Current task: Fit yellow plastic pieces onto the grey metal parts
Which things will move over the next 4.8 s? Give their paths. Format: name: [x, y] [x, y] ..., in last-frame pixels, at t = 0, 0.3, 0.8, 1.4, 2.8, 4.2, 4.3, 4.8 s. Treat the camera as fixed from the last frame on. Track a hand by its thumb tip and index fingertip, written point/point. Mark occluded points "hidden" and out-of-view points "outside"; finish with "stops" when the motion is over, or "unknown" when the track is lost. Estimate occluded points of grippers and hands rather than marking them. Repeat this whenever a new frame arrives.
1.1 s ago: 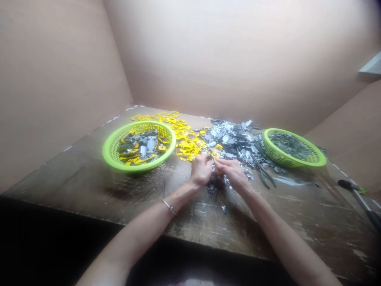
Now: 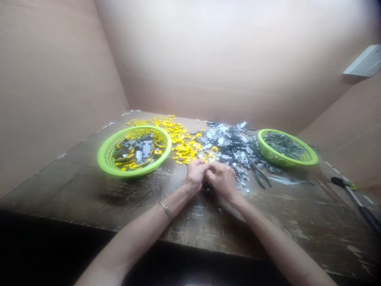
dark-handled pliers: [260, 175] [260, 175] [260, 170] [250, 192] [227, 200] [231, 177] [233, 177] [239, 180]
grey metal part with yellow plastic piece: [208, 167] [206, 165] [217, 167] [208, 189] [205, 189] [218, 190] [218, 189] [216, 197]
left hand: [212, 164]/[208, 167] [210, 163]/[206, 162] [220, 166]/[219, 164] [215, 186]/[216, 172] [207, 194]/[209, 183] [224, 195]/[224, 197] [222, 192]/[223, 193] [214, 191]/[220, 190]
right hand: [209, 169]/[210, 171] [208, 169]/[211, 168] [254, 176]/[260, 175] [253, 205]/[251, 200] [231, 213]/[228, 210] [227, 193]/[227, 189] [228, 194]/[227, 189] [229, 200]/[228, 191]

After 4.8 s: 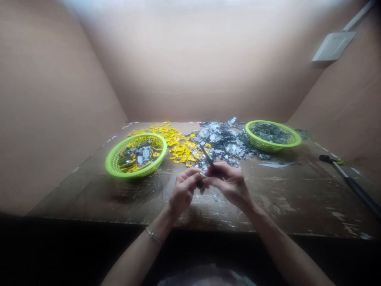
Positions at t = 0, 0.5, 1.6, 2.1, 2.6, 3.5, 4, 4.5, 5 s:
dark-handled pliers: [210, 160] [215, 159] [214, 180] [215, 182] [213, 183] [245, 163] [246, 164] [256, 172] [256, 172]
grey metal part with yellow plastic piece: [201, 180] [202, 180] [193, 173] [193, 176] [194, 179] hidden hidden hidden hidden
grey metal plate: hidden hidden hidden hidden hidden hidden hidden [207, 151] [208, 160]
left hand: [199, 176]/[204, 175] [200, 176]/[204, 177] [198, 176]/[198, 177] [199, 178]/[198, 180] [199, 180]/[195, 184] [192, 153]/[190, 157] [197, 141]/[199, 143] [206, 149]/[205, 150] [208, 161]/[208, 165]
right hand: [209, 180]/[209, 174] [210, 175]/[210, 170] [219, 194]/[214, 190] [215, 191]/[220, 192] [216, 191]/[215, 192] [245, 168]/[252, 171] [248, 167]/[252, 165] [214, 151]/[213, 156] [211, 159]/[214, 165]

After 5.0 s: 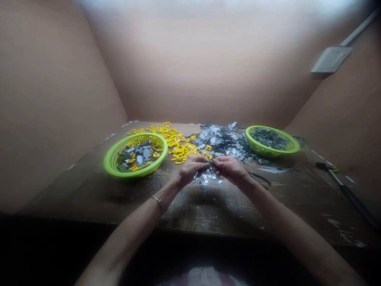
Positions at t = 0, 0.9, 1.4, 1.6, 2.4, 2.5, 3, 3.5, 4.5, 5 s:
grey metal plate: [210, 163] [194, 159] [195, 159] [196, 161] [204, 161] [203, 162] [204, 162] [194, 159] [201, 162] [204, 167]
left hand: [210, 164]/[209, 168] [197, 155]/[194, 155] [199, 154]/[195, 155] [200, 156]/[197, 157] [205, 162]/[201, 158] [205, 163]/[201, 158] [207, 163]/[203, 157] [199, 157]/[195, 153] [201, 159]/[197, 154] [207, 163]/[208, 156]
right hand: [213, 162]/[216, 168] [214, 164]/[216, 166] [220, 168]/[218, 169] [213, 169]/[213, 171] [213, 165]/[211, 167] [211, 166]/[208, 169] [210, 167]/[208, 169] [216, 207]/[204, 199] [206, 167]/[202, 168] [215, 158]/[216, 158]

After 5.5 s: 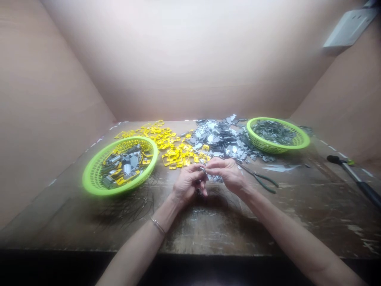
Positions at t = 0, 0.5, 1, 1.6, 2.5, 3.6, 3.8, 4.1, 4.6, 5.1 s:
grey metal plate: [202, 172] [202, 171] [199, 176] [195, 177] [197, 174] [202, 165] [203, 169] [205, 170] [204, 172] [186, 166]
left hand: [204, 173]/[205, 169] [205, 173]/[205, 169] [199, 167]/[202, 172] [196, 169]/[196, 171] [199, 168]/[201, 169] [203, 171]/[200, 163] [205, 175]/[206, 177] [206, 174]/[206, 177] [207, 175]/[206, 164] [190, 163]/[186, 161]
right hand: [209, 172]/[208, 171] [208, 172]/[207, 172] [207, 173]/[206, 173] [202, 176]/[200, 174] [204, 173]/[203, 166] [211, 167]/[205, 166] [208, 167]/[204, 167] [209, 163]/[212, 173] [202, 172]/[210, 179] [218, 166]/[218, 167]

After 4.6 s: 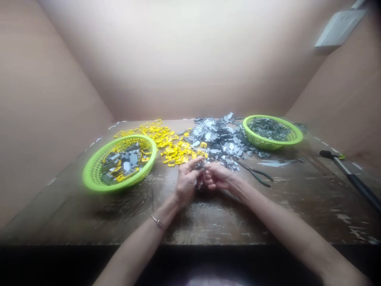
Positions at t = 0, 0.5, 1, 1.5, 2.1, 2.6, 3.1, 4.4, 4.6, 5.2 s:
grey metal plate: [201, 167] [183, 161] [190, 163] [196, 166] [194, 168] [200, 170] [198, 169] [196, 171] [197, 173] [196, 174]
left hand: [204, 169]/[203, 159] [187, 159]/[184, 157] [194, 164]/[192, 158] [200, 168]/[195, 162] [198, 170]/[197, 162] [202, 176]/[204, 170] [200, 176]/[201, 166] [195, 162]/[199, 165] [200, 163]/[202, 167] [198, 161]/[200, 170]
right hand: [199, 167]/[207, 174] [215, 162]/[215, 163] [211, 165]/[212, 167] [203, 172]/[199, 160] [207, 167]/[205, 165] [205, 170]/[204, 168] [204, 169]/[203, 170] [203, 168]/[201, 166] [205, 170]/[204, 170] [203, 172]/[199, 173]

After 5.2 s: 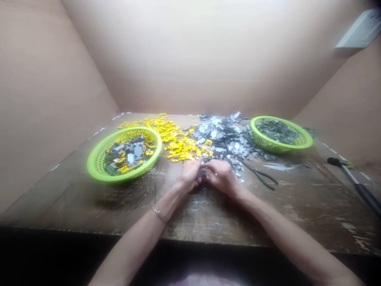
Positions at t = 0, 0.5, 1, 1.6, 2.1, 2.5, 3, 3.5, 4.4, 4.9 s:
grey metal plate: [202, 172] [205, 160] [197, 159] [195, 159] [194, 158] [197, 160] [200, 160] stops
left hand: [205, 158]/[205, 168] [206, 160]/[199, 150] [195, 155]/[198, 154] [193, 154]/[196, 154] [191, 153]/[195, 153] [194, 155]/[197, 156] [197, 156]/[200, 157] stops
right hand: [208, 170]/[204, 171] [211, 161]/[212, 163] [220, 152]/[221, 153] [229, 142]/[229, 142] [234, 147]/[235, 147] [234, 152]/[230, 147] [215, 151]/[214, 147] [208, 164]/[203, 160] [208, 167]/[203, 165] [208, 164]/[205, 160]

